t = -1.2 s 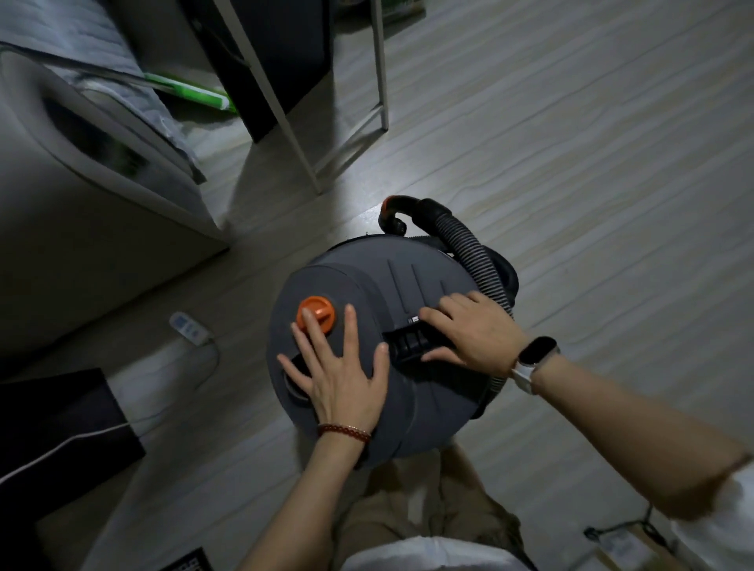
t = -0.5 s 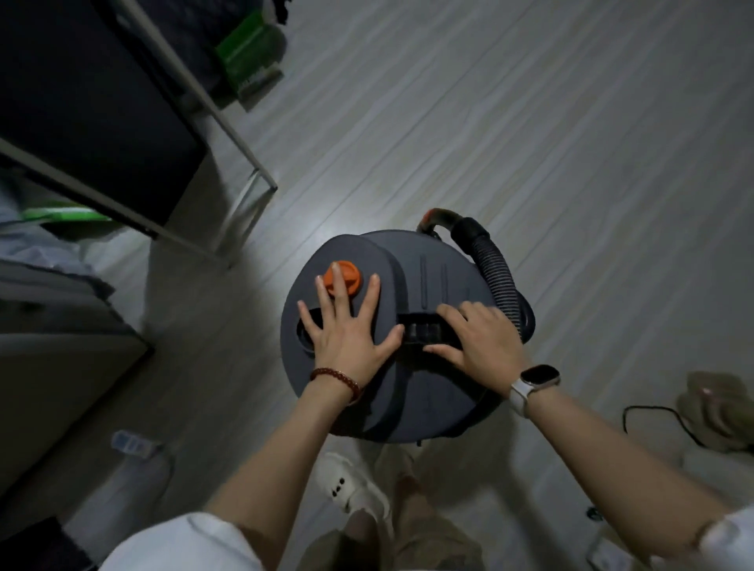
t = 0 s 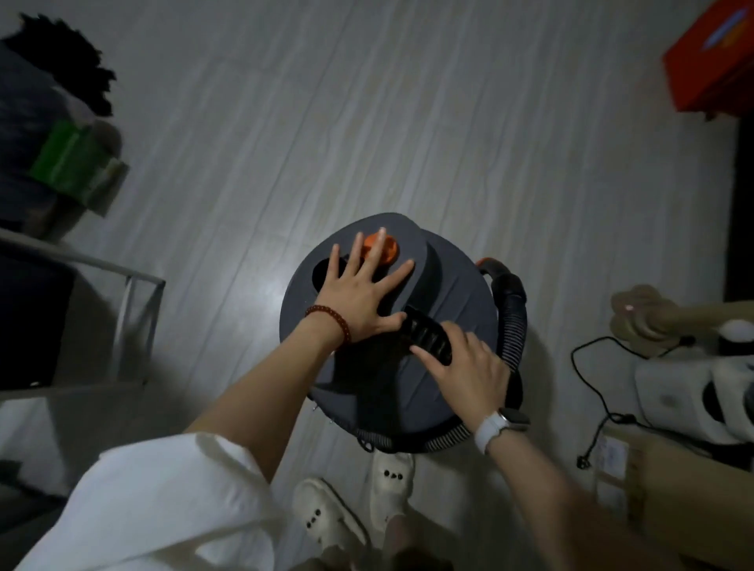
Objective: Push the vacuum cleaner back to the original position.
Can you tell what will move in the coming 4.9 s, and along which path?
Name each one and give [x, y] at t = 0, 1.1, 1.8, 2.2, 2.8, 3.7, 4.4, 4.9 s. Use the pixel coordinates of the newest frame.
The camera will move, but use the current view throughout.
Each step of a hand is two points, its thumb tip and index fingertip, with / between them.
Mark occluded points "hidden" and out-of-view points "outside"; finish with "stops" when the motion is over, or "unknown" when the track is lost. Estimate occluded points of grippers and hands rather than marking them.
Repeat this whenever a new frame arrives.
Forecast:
gray vacuum cleaner with orange knobs: [398, 332] [416, 174] [475, 8] outside outside outside outside outside
left hand: [408, 309]/[412, 251] [411, 170]/[417, 149] outside outside outside outside outside outside
right hand: [416, 343]/[444, 329] [423, 185]/[454, 205] [473, 4]/[499, 18] outside outside outside outside outside

